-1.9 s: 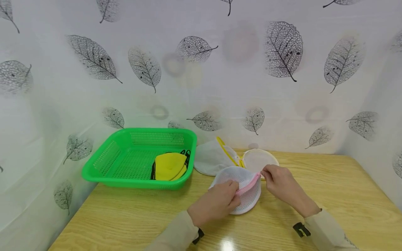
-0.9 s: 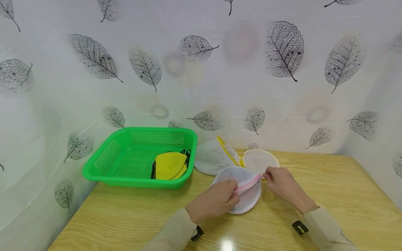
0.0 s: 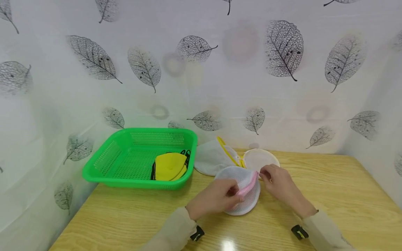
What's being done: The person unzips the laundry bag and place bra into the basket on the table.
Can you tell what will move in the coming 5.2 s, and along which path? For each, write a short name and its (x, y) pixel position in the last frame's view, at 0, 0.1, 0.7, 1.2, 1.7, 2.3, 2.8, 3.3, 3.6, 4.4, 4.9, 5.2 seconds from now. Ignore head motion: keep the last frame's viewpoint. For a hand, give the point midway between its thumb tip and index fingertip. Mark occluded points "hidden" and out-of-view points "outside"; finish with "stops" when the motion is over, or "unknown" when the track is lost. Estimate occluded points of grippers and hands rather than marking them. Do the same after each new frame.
white mesh laundry bag with pink trim: (239, 190) (239, 190) (246, 196) (240, 193) (240, 195) (241, 191) (242, 193) (242, 195) (242, 194) (246, 195) (251, 197) (252, 197)
red bra with black straps: hidden hidden hidden (244, 193) (245, 193) (245, 190) (248, 194) (247, 194) (248, 194) (257, 183) stops
left hand: (240, 200) (243, 198) (244, 185) (220, 180) (216, 184) (221, 189) (225, 195) (226, 197) (225, 197) (229, 198) (232, 199) (233, 200)
right hand: (261, 176) (259, 176) (252, 191) (250, 200) (247, 208) (251, 202) (255, 203) (250, 208) (254, 201) (266, 186) stops

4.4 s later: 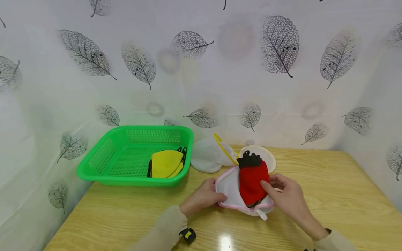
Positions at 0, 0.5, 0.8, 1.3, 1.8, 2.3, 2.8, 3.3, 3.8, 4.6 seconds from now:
white mesh laundry bag with pink trim: (242, 192) (247, 193) (247, 193) (251, 195) (256, 196) (262, 197) (281, 192) (300, 180) (306, 173) (307, 171)
red bra with black straps: (253, 179) (254, 182) (254, 181) (260, 176) (267, 175) (274, 175) (295, 172) (312, 160) (313, 152) (308, 141)
left hand: (225, 195) (228, 196) (229, 196) (230, 197) (233, 195) (231, 193) (195, 199) (157, 187) (142, 185) (142, 183)
right hand: (262, 183) (262, 185) (261, 185) (270, 180) (280, 180) (288, 179) (311, 175) (328, 163) (329, 155) (324, 145)

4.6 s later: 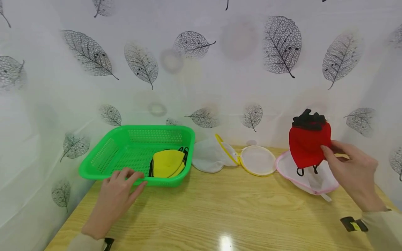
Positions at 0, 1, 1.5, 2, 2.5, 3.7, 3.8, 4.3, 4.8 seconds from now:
red bra with black straps: (310, 142) (262, 137) (241, 134) (225, 134) (207, 133) (159, 139) (156, 142) (155, 161) (154, 161)
right hand: (326, 145) (278, 138) (256, 134) (238, 133) (220, 132) (166, 141) (163, 145) (162, 166) (163, 164)

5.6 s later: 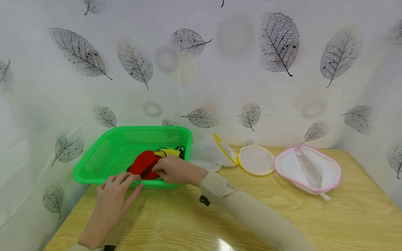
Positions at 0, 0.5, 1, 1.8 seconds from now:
right hand: (154, 174) (175, 183) (210, 180) (299, 186)

